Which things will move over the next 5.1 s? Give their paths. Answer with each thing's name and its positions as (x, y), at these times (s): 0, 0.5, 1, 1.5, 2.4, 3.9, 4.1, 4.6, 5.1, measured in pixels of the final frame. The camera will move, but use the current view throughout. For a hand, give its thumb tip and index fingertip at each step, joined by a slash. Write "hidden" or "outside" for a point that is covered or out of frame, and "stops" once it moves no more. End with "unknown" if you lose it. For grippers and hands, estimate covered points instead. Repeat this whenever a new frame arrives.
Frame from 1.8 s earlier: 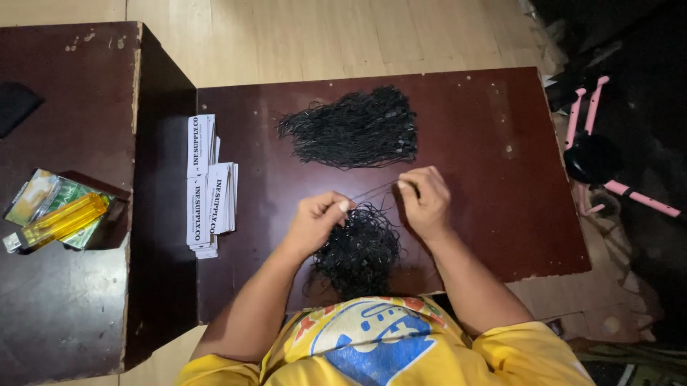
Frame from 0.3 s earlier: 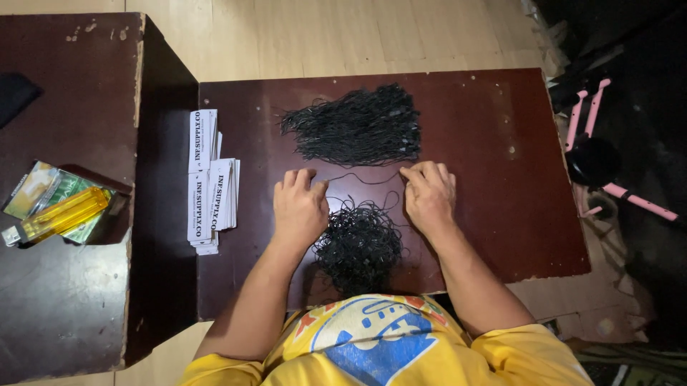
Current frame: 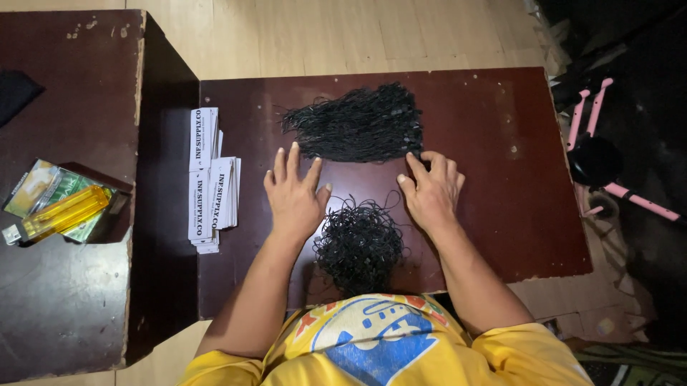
tangled pile of black strings: (359, 246) (359, 246) (359, 253) (359, 250) (374, 246) (362, 250) (358, 254) (361, 245) (369, 248)
left hand: (328, 186)/(319, 162) (328, 187)/(315, 155) (348, 211)/(347, 208) (356, 209)/(358, 198) (380, 206)/(379, 203) (363, 202)/(367, 196) (355, 200)/(357, 194) (339, 199)/(345, 191) (379, 235)/(370, 228)
right hand: (403, 177)/(410, 159) (406, 177)/(408, 160) (361, 219)/(369, 214) (372, 213)/(375, 213) (409, 219)/(419, 208) (371, 205)/(373, 200) (353, 229)/(364, 213) (377, 202)/(380, 207) (385, 190)/(381, 185)

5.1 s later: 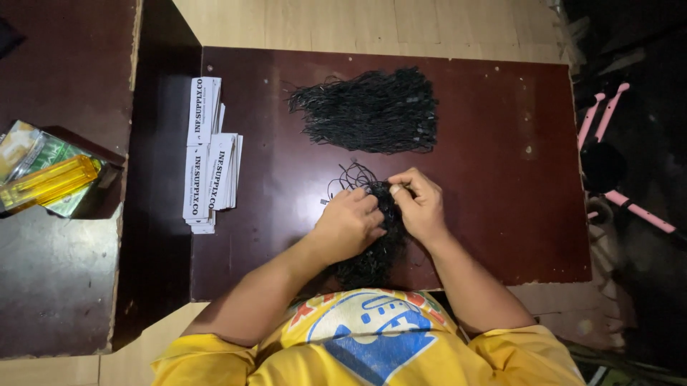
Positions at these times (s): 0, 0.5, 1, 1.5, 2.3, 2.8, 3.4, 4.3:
left hand: (383, 231)/(375, 223) (378, 219)/(370, 222) (365, 197)/(359, 192) (392, 229)/(392, 193) (324, 162)/(317, 169) (310, 166)/(315, 159) (324, 177)/(328, 165) (354, 187)/(357, 187)
right hand: (394, 185)/(391, 180) (370, 213)/(372, 208) (372, 213)/(373, 213) (384, 211)/(379, 208) (430, 160)/(428, 157) (437, 164)/(434, 155) (426, 172)/(422, 168) (406, 178)/(404, 166)

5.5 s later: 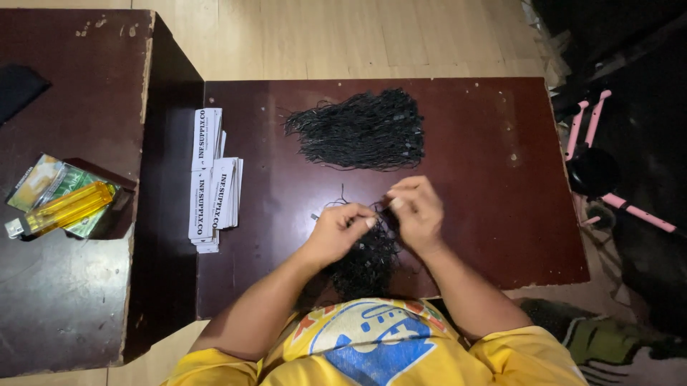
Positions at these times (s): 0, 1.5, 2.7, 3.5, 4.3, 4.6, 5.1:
tangled pile of black strings: (363, 257) (351, 253) (348, 252) (349, 253) (349, 252) (352, 257) (357, 264)
thin black string: (381, 208) (382, 189) (364, 182) (367, 183) (386, 184) (392, 184) (379, 210)
left hand: (373, 221)/(377, 216) (343, 207)/(343, 203) (313, 183)/(315, 182) (317, 192)/(319, 190) (315, 194)/(321, 185) (352, 215)/(355, 208) (379, 234)/(379, 201)
right hand: (395, 195)/(389, 194) (434, 170)/(434, 163) (409, 181)/(407, 178) (416, 177)/(413, 180) (446, 168)/(443, 167) (418, 179)/(415, 182) (376, 216)/(378, 218)

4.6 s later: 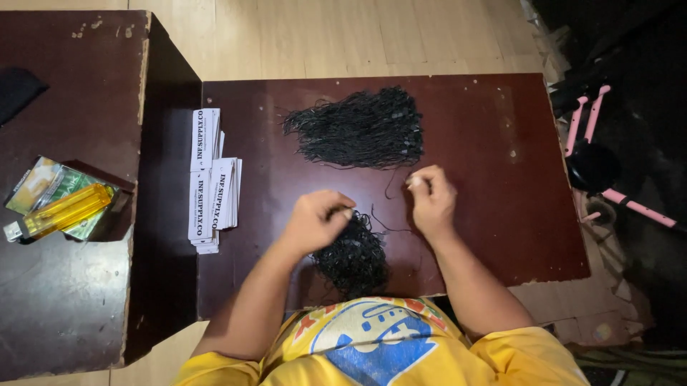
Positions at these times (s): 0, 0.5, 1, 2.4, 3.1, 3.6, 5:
thin black string: (391, 182) (377, 208) (383, 174) (366, 174) (355, 168) hidden hidden
left hand: (351, 213)/(354, 206) (378, 232)/(378, 199) (328, 184)/(331, 192) (331, 194)/(328, 177) (362, 209)/(356, 186) (357, 198)/(345, 173) (372, 225)/(365, 202)
right hand: (416, 176)/(414, 180) (375, 214)/(376, 216) (442, 164)/(441, 167) (422, 182)/(413, 178) (394, 190)/(389, 185) (390, 187)/(389, 175) (372, 207)/(372, 210)

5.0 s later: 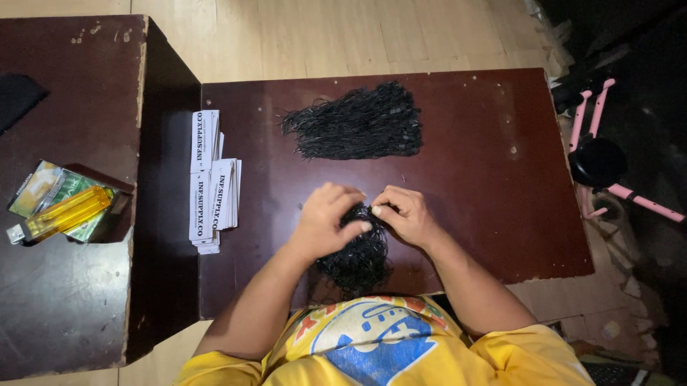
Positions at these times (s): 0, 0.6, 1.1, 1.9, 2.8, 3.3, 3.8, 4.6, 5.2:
thin black string: hidden (379, 205) (367, 212) (384, 196) (365, 174) (363, 173) (365, 173) (363, 163) hidden
left hand: (372, 224)/(365, 202) (345, 215)/(350, 213) (342, 211)/(348, 211) (369, 215)/(370, 220) (318, 178)/(314, 181) (309, 178)/(312, 168) (316, 195)/(318, 191) (333, 191)/(314, 168) (337, 191)/(313, 161)
right hand: (372, 206)/(373, 209) (390, 195)/(384, 189) (376, 219)/(381, 218) (409, 179)/(403, 175) (415, 174)/(412, 167) (423, 172)/(420, 159) (422, 180)/(415, 179) (413, 181)/(414, 169) (405, 182)/(414, 162)

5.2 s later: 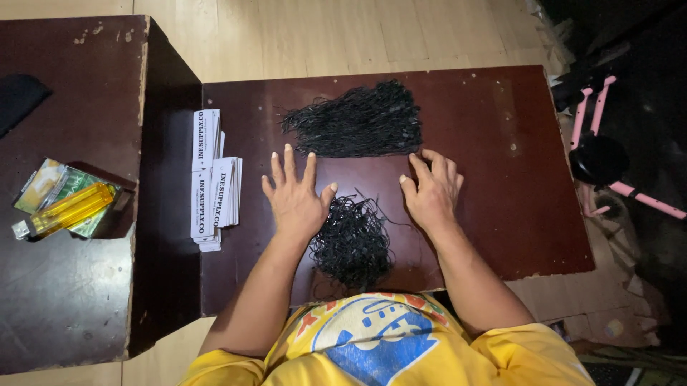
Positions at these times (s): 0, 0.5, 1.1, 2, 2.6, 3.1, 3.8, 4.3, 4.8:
thin black string: hidden hidden hidden (377, 198) (368, 174) (361, 176) stops
left hand: (335, 188)/(312, 159) (333, 187)/(308, 155) (347, 198)/(341, 172) (367, 218)/(361, 220) (320, 180)/(325, 188) (313, 181)/(307, 180) (295, 182)/(300, 177) (305, 186)/(310, 166) (307, 186)/(308, 170)
right hand: (404, 179)/(412, 159) (398, 182)/(395, 175) (375, 211)/(379, 210) (396, 181)/(399, 183) (419, 171)/(421, 174) (410, 174)/(413, 176) (415, 177)/(413, 175) (409, 184)/(404, 181) (408, 182)/(406, 178)

